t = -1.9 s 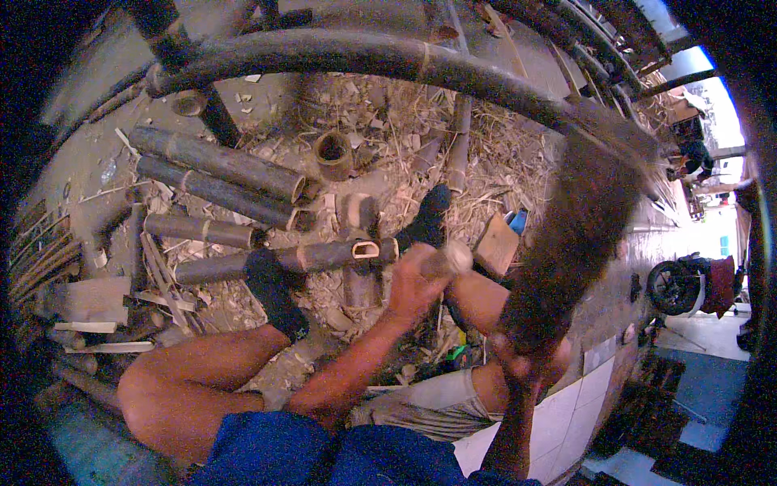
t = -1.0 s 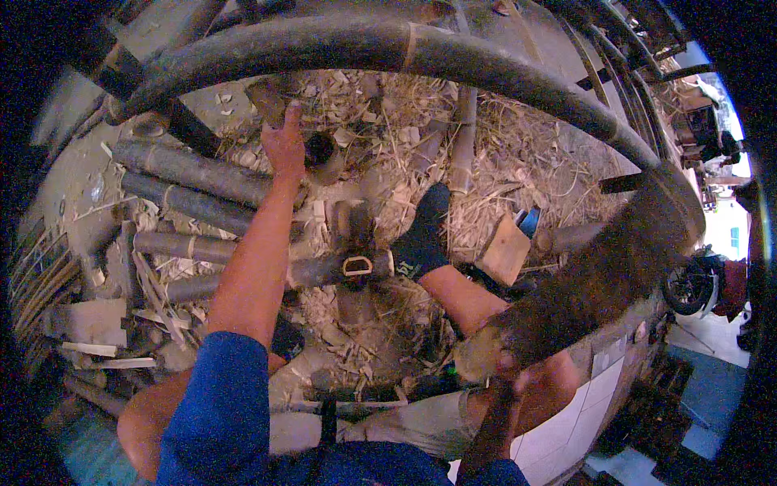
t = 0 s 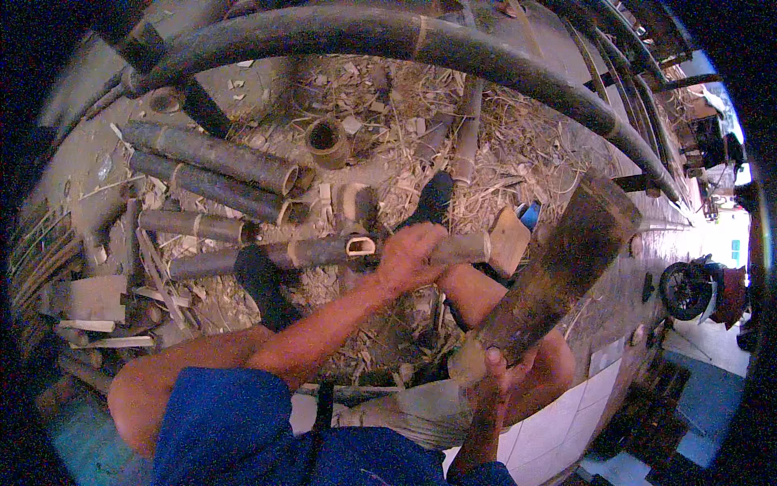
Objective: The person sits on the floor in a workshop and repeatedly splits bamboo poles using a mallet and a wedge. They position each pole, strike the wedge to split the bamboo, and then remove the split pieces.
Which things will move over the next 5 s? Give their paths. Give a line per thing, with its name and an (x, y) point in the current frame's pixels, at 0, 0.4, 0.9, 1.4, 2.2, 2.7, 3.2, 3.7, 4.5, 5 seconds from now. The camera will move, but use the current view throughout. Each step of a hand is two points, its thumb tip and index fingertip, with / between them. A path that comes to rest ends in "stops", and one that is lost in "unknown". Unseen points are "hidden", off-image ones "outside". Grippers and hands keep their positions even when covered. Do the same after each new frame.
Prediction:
wooden mallet: (552, 277) (547, 292) (572, 289) (480, 287) (488, 264) (255, 183) (278, 258) (301, 232) (489, 296) (482, 286)
wooden-handled chisel: (439, 249) (433, 257) (431, 259) (425, 259) (315, 209) (307, 246) (311, 253) (315, 255) (433, 266) (374, 227)
left hand: (440, 260)/(439, 230) (438, 274)/(431, 247) (433, 275)/(428, 249) (425, 276)/(418, 257) (337, 210)/(322, 206) (318, 233)/(313, 234) (331, 242)/(324, 237) (351, 243)/(341, 237) (435, 280)/(428, 260) (395, 237)/(374, 225)
right hand: (479, 352)/(521, 327) (494, 367)/(537, 338) (501, 340)/(544, 316) (473, 335)/(523, 311) (455, 329)/(492, 289) (355, 302)/(350, 191) (317, 294)/(257, 215) (382, 291)/(346, 209) (469, 343)/(507, 319) (455, 335)/(492, 298)

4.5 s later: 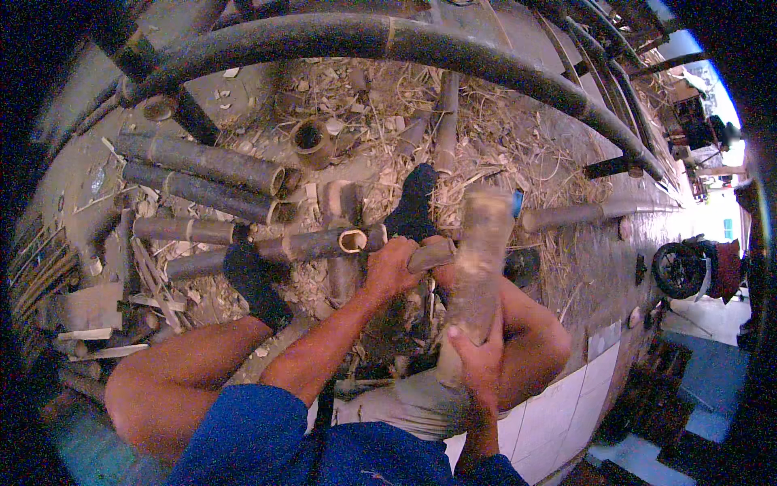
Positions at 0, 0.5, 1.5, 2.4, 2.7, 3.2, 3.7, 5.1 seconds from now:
wooden mallet: (476, 279) (467, 269) (281, 249) (483, 276) (486, 271) (483, 271) (466, 262) (132, 211)
wooden-handled chisel: (420, 256) (359, 221) (303, 259) (409, 243) (416, 255) (414, 240) (368, 203) hidden
left hand: (423, 270)/(415, 251) (380, 229)/(359, 219) (316, 239)/(303, 233) (414, 257)/(405, 238) (420, 265)/(412, 243) (417, 252)/(408, 234) (374, 211)/(358, 192) (308, 213)/(295, 207)
right hand: (460, 327)/(496, 302) (445, 318)/(479, 281) (344, 279)/(283, 219) (456, 323)/(488, 297) (457, 329)/(496, 298) (455, 323)/(496, 298) (438, 314)/(479, 280) (253, 259)/(188, 187)

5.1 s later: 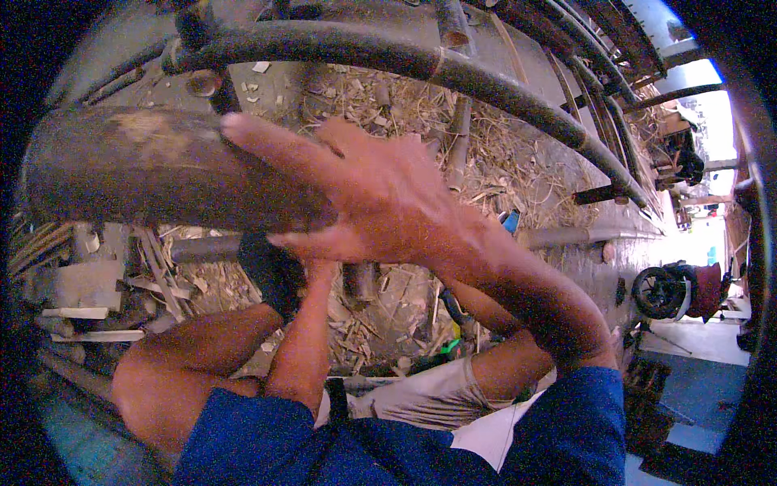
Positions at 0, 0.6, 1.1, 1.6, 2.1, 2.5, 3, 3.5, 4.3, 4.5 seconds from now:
wooden mallet: (194, 168) (509, 186) (502, 263) (497, 213) (472, 204) stops
wooden-handled chisel: hidden (439, 245) (422, 243) (322, 159) (460, 255) (441, 288) (354, 190) (365, 176) (361, 308) (365, 302)
bamboo pole with a cut hole: (223, 248) (223, 248) (223, 248) (223, 248) (223, 248) (286, 246) stops
left hand: (326, 214)/(312, 207) (443, 255)/(434, 230) (423, 252)/(417, 236) (347, 164)/(321, 154) (452, 276)/(468, 236) (346, 264)/(336, 227) (349, 265)/(337, 235) (346, 265)/(338, 231) (356, 273)/(342, 231) (365, 265)/(340, 223)
right hand: (316, 237)/(270, 156) (498, 267)/(538, 221) (479, 299)/(502, 281) (493, 227)/(517, 218) (473, 247)/(453, 236) (449, 260)/(446, 254) (346, 166)/(355, 168) (362, 169)/(370, 160) (356, 292)/(359, 289) (357, 284)/(360, 282)

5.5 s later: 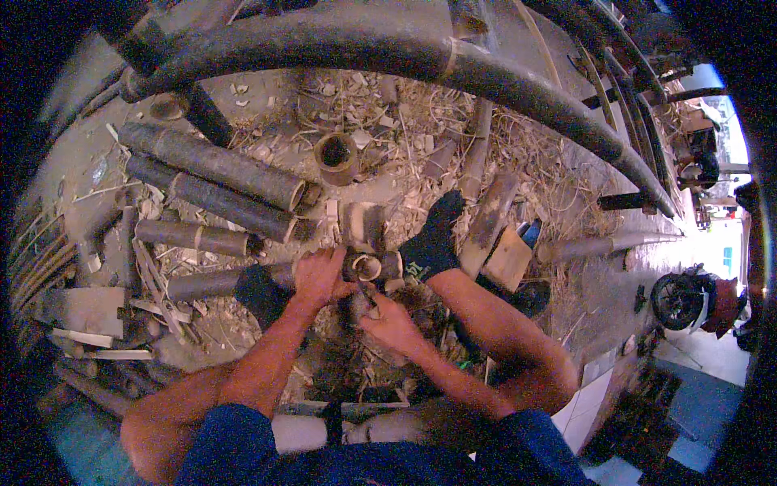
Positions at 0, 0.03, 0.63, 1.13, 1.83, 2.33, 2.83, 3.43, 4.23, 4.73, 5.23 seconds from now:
wooden-handled chisel: (380, 313) (377, 314) (351, 325) (357, 323) (414, 267) (359, 324) (365, 320) (406, 190) (375, 225) (409, 224) (312, 282)
left hand: (353, 288)/(338, 254) (353, 286)/(338, 253) (352, 280)/(340, 253) (360, 279)/(342, 249) (367, 272)/(338, 250) (346, 281)/(335, 256) (351, 278)/(333, 256) (390, 177)/(394, 186) (369, 210)/(386, 236) (406, 217)/(400, 228) (337, 259)/(343, 262)
right hand: (359, 317)/(363, 296) (355, 314)/(359, 299) (338, 299)/(339, 298) (350, 291)/(351, 290) (394, 281)/(395, 272) (343, 297)/(345, 298) (361, 282)/(357, 292) (435, 156)/(414, 168) (358, 188)/(365, 187) (418, 198)/(416, 203) (276, 275)/(280, 264)

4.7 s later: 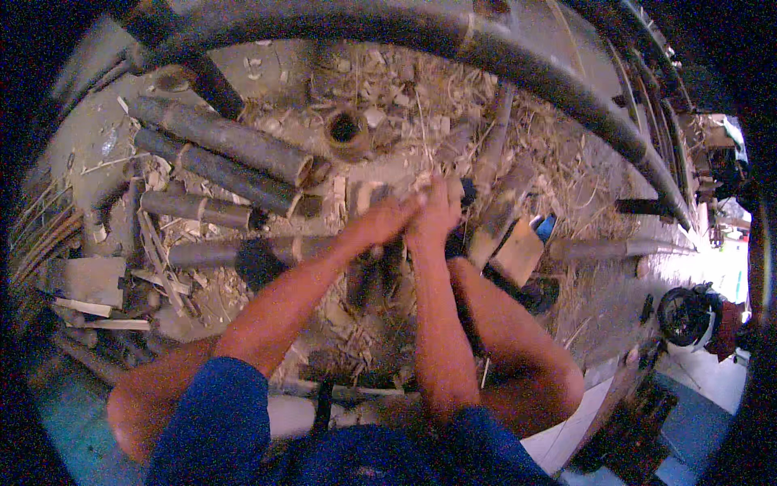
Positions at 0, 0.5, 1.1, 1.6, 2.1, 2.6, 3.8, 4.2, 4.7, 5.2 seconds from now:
wooden-handled chisel: (419, 207) (314, 260) (317, 247) (378, 196) (426, 229) (322, 220) (369, 313) (380, 311) (429, 281) (402, 298)
left hand: (416, 199)/(410, 211) (341, 237)/(348, 242) (342, 245)/(346, 243) (369, 195)/(393, 220) (424, 224)/(416, 230) (330, 231)/(331, 229) (364, 265)/(357, 224) (384, 262)/(353, 223) (384, 252)/(349, 226) (359, 273)/(346, 222)
right hand: (429, 180)/(427, 186) (276, 250)/(282, 239) (283, 246)/(286, 232) (359, 176)/(372, 178) (440, 200)/(436, 207) (285, 222)/(293, 216) (363, 291)/(370, 283) (370, 287)/(377, 278) (398, 273)/(411, 274) (372, 297)/(379, 285)

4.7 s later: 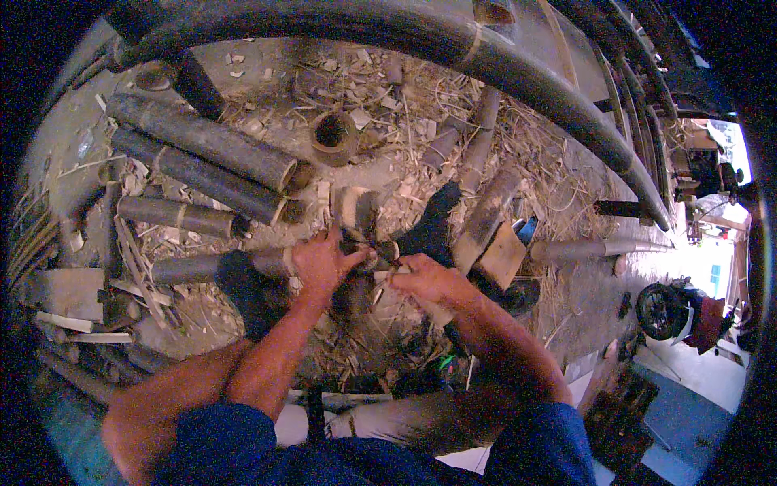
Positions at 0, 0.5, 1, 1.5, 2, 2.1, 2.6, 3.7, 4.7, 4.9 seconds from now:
wooden-handled chisel: (415, 287) (387, 305) (324, 271) (359, 336) (354, 332) (349, 333) (362, 327) (363, 345) (363, 345) hidden
short bamboo tube: (182, 216) (182, 216) (182, 216) (167, 214) (173, 210) (160, 208) (249, 159) (384, 215) (388, 264) (366, 360)
left hand: (369, 258)/(333, 232) (343, 278)/(329, 227) (339, 267)/(332, 236) (244, 193)/(207, 203) (189, 196)/(192, 208) (179, 198)/(188, 195) (294, 178)/(260, 154) (388, 255)/(368, 205) (383, 267)/(371, 210) (328, 267)/(319, 223)
right hand: (384, 280)/(396, 280) (357, 303)/(363, 290) (351, 230)/(336, 237) (348, 348)/(359, 325) (350, 342)/(351, 305) (346, 339)/(346, 301) (344, 326)/(354, 307) (536, 236)/(554, 102) (303, 211)/(364, 176) (333, 368)/(362, 317)

